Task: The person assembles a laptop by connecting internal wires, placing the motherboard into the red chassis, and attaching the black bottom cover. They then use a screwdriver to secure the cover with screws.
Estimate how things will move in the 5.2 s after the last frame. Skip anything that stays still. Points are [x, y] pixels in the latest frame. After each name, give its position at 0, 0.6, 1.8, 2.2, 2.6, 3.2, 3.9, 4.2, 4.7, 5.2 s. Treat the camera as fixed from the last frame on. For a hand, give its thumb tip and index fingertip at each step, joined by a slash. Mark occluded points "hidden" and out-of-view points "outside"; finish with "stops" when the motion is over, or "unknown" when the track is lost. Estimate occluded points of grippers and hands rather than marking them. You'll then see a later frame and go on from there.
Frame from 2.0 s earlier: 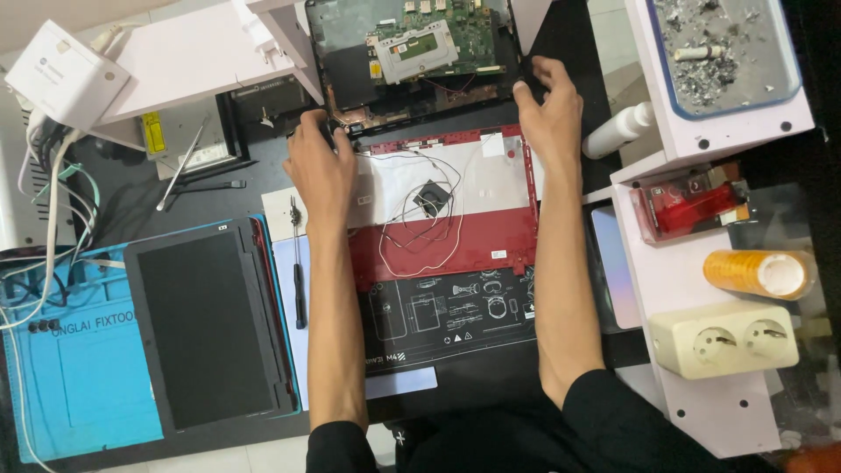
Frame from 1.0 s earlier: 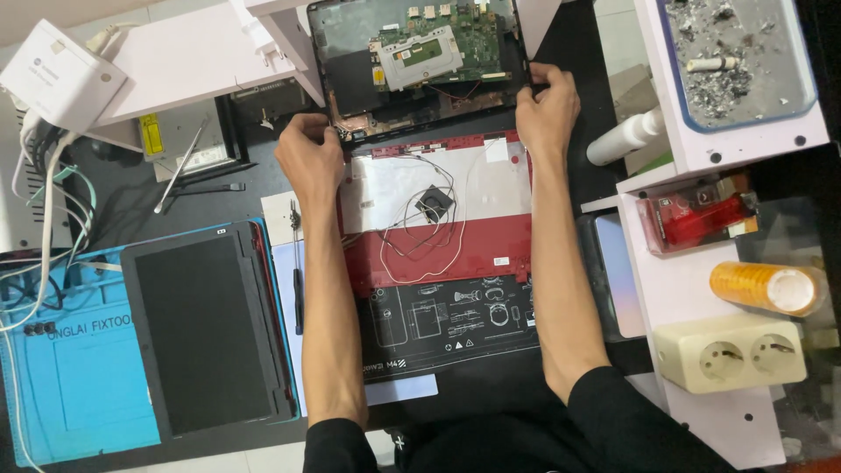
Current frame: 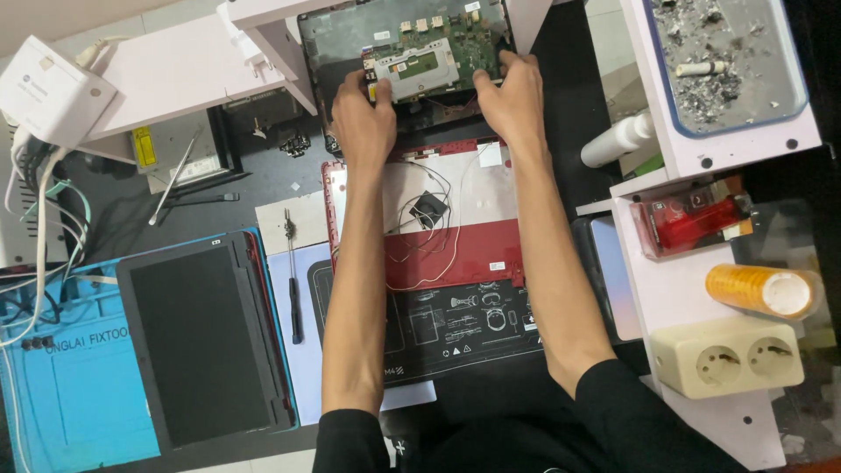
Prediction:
green laptop motherboard: [420, 66] [420, 69] [434, 154] [443, 205] [435, 208] [426, 203] stops
bunch of small metal hinge brackets: [293, 145] [293, 145] [293, 145] [293, 145] [293, 145] [293, 145] [286, 157] [290, 160] [294, 162] [297, 164]
left hand: [384, 80]/[365, 72] [353, 97]/[329, 75] [345, 187]/[324, 163] [367, 231]/[346, 211] [335, 222]/[325, 213] [269, 145]/[265, 135] [266, 145]/[260, 144] [266, 150]/[264, 151] [285, 171]/[262, 142] [281, 167]/[284, 160]
right hand: [479, 72]/[503, 53] [478, 55]/[492, 39] [506, 169]/[533, 130] [512, 211]/[535, 180] [509, 202]/[529, 170] [292, 103]/[304, 117] [270, 112]/[293, 110] [269, 110]/[296, 114] [277, 112]/[303, 112] [341, 121]/[343, 108]

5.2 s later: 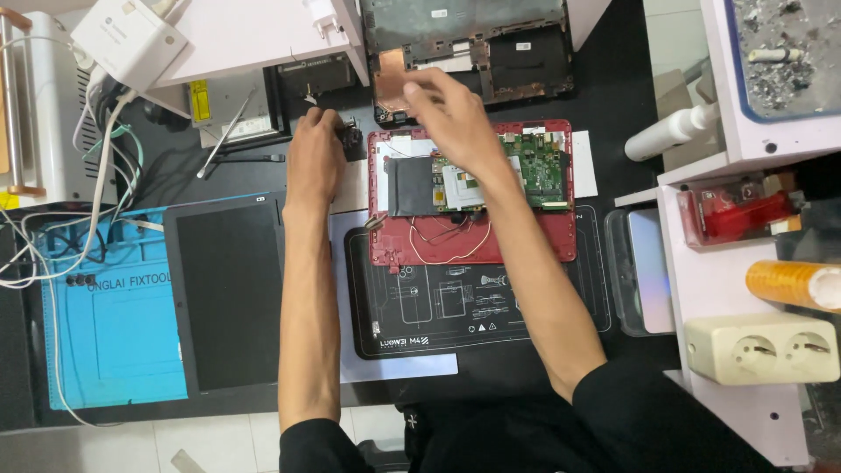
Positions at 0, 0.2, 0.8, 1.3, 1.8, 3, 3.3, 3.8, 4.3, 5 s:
green laptop motherboard: [464, 180] [464, 180] [464, 180] [464, 180] [464, 180] [481, 188] [482, 187] [451, 206] [317, 275] [208, 309]
red laptop cover with wires: [469, 212] [469, 212] [469, 212] [469, 212] [469, 212] [473, 218] [476, 217] [449, 236] [336, 295] [241, 314]
bunch of small metal hinge brackets: [348, 134] [339, 132] [345, 132] [340, 130] [411, 194] [414, 201] [414, 201] [381, 235] [281, 339] [230, 371]
left hand: [333, 135]/[337, 129] [350, 130]/[331, 121] [356, 137]/[319, 115] [351, 139]/[330, 122] [414, 187]/[404, 180] [365, 205]/[362, 187] [365, 210]/[361, 191] [327, 247]/[318, 229] [240, 376]/[230, 363] [229, 421]/[217, 419]
right hand: [408, 89]/[407, 79] [466, 99]/[458, 83] [570, 108]/[560, 95] [589, 109]/[577, 98] [589, 111]/[577, 100] [567, 159]/[575, 153] [572, 155]/[576, 146] [541, 160]/[540, 143] [358, 186]/[365, 175] [130, 207]/[182, 224]

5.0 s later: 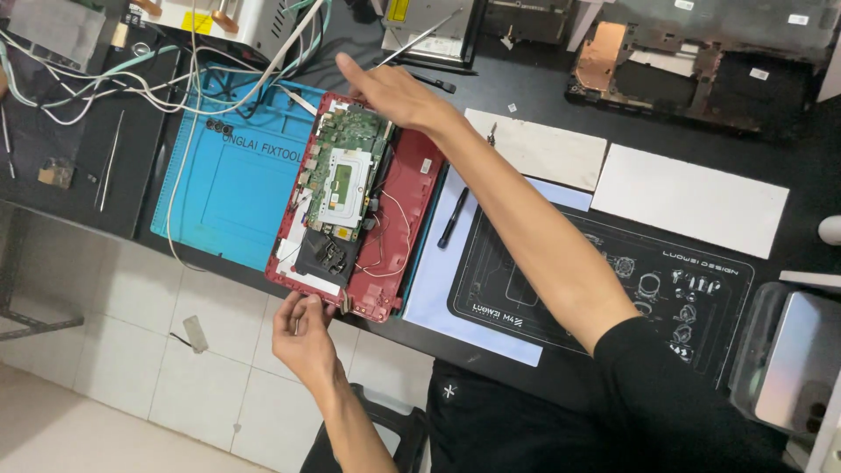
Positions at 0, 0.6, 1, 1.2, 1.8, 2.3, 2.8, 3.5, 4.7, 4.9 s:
black laptop chassis frame: [703, 55] [703, 55] [703, 55] [703, 55] [704, 57] [729, 63] [719, 143] [645, 217] stops
black keyboard panel with silver foil: hidden hidden hidden hidden hidden hidden [821, 58] [821, 58] [700, 71] [701, 82]
left hand: [312, 297]/[298, 290] [312, 293]/[292, 290] [382, 225]/[380, 216] [529, 147]/[529, 134] [586, 77]/[581, 73] [574, 83]/[570, 81] [551, 167]/[547, 160] [521, 235]/[514, 228] [629, 62]/[616, 38] [625, 64]/[607, 42]
right hand: [342, 59]/[354, 101] [351, 66]/[358, 85] [615, 90]/[596, 88] [775, 119]/[806, 101] [788, 128]/[805, 118] [838, 128]/outside [820, 250]/[840, 228] [742, 299]/[749, 297] [754, 92]/[789, 84] [751, 101]/[789, 92]

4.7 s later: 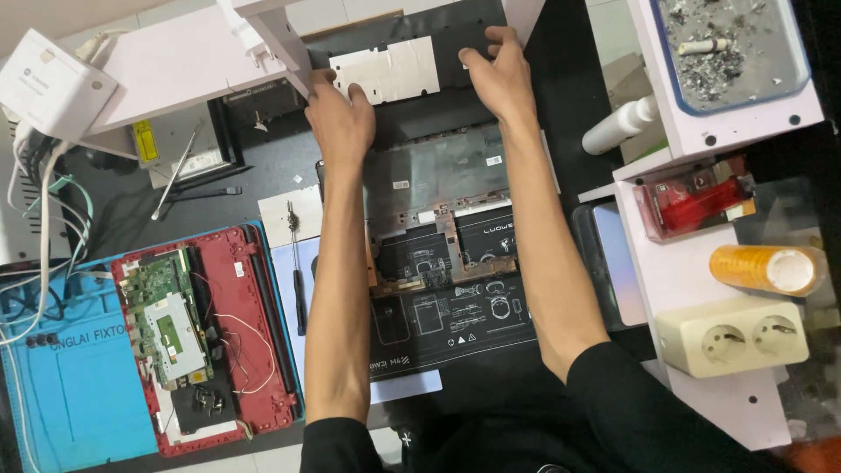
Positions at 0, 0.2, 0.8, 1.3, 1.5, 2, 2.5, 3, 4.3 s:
black keyboard panel with silver foil: [405, 68] [411, 77] [415, 156] [423, 198] [424, 197] [421, 187] stops
left hand: [354, 86]/[331, 72] [350, 90]/[326, 80] [341, 194]/[322, 181] [350, 231]/[335, 220] [352, 232]/[340, 219] [284, 290]/[263, 273] [210, 466]/outside [224, 465]/[208, 456] outside/[210, 458]
right hand: [467, 54]/[494, 29] [467, 64]/[496, 37] [494, 154]/[523, 113] [496, 192]/[520, 155] [495, 191]/[519, 152] [420, 196]/[430, 153] [123, 252]/[147, 230] [143, 258]/[181, 238] [158, 265]/[190, 240]

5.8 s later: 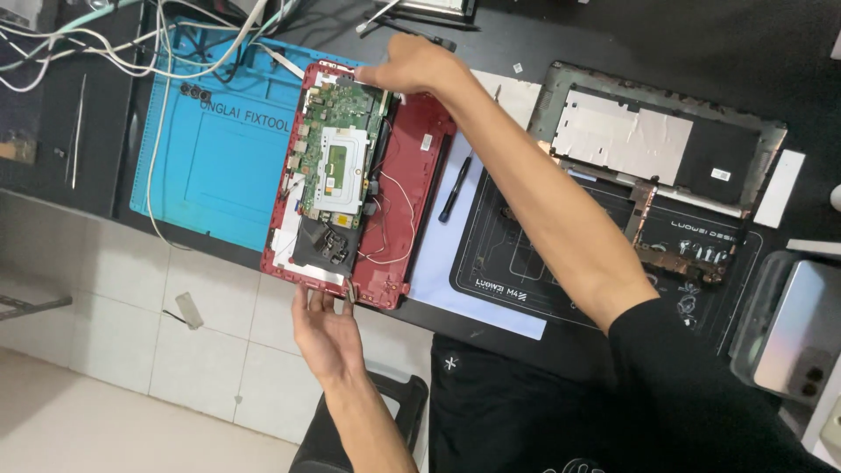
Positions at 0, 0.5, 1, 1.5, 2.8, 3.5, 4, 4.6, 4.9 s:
black laptop chassis frame: [647, 184] [647, 184] [647, 184] [647, 184] hidden hidden hidden hidden [631, 236]
green laptop motherboard: [339, 168] [329, 169] [422, 170] [677, 185] [699, 179] [713, 179] [717, 181] [732, 168] [749, 144]
red laptop cover with wires: [363, 187] [348, 196] [425, 192] [621, 202] [631, 190] [633, 187] [631, 189] [636, 180] [651, 159]
bunch of small metal hinge brackets: [331, 244] [305, 247] [375, 237] [578, 185] [614, 163] [625, 161] [627, 164] [638, 149] [655, 126]
left hand: [295, 293]/[308, 274] [292, 284]/[271, 276] [333, 257]/[316, 230] [520, 170]/[504, 135] [548, 142]/[533, 123] [565, 156]/[542, 124] [547, 153]/[535, 126] [555, 140]/[544, 116] [573, 115]/[562, 94]
right hand: [357, 75]/[402, 74] [364, 93]/[401, 97] [510, 112]/[523, 98] [753, 227]/[773, 206] [744, 247]/[773, 218] [730, 251]/[778, 219] [775, 239]/[790, 205] [795, 234]/[788, 194] [809, 209]/[803, 174]

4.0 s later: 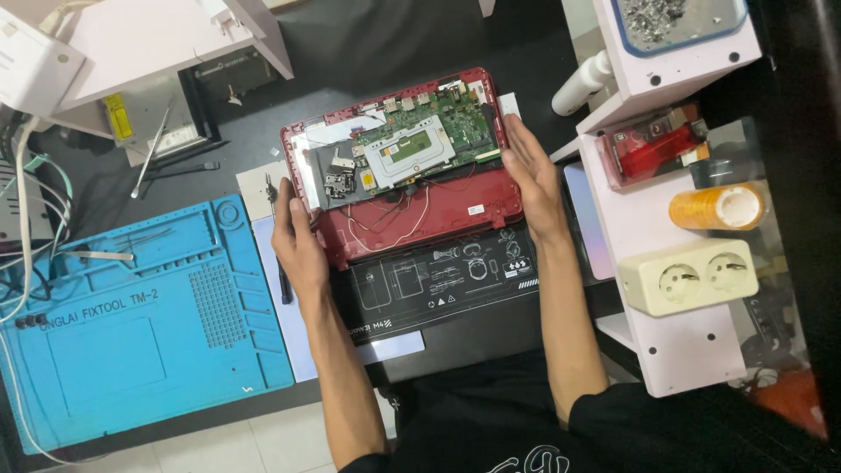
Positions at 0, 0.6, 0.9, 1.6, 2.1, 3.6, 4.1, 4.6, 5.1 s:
black laptop chassis frame: hidden hidden [433, 209] [422, 189] stops
green laptop motherboard: [407, 150] [407, 138] [412, 110] [486, 98] stops
red laptop cover with wires: [403, 173] [405, 164] [409, 138] [399, 131] stops
bunch of small metal hinge brackets: [340, 177] [336, 163] [342, 135] [338, 136] [338, 136] [338, 136] hidden hidden hidden
left hand: [296, 200]/[285, 179] [289, 188]/[284, 169] [294, 159]/[290, 141] [290, 169]/[290, 164] [310, 208]/[309, 239] [414, 209]/[411, 224] outside outside outside
right hand: [504, 155]/[511, 115] [515, 141]/[508, 107] [517, 113]/[512, 82] [507, 122]/[504, 98] [457, 156]/[461, 159] [559, 282]/[540, 276] outside outside outside

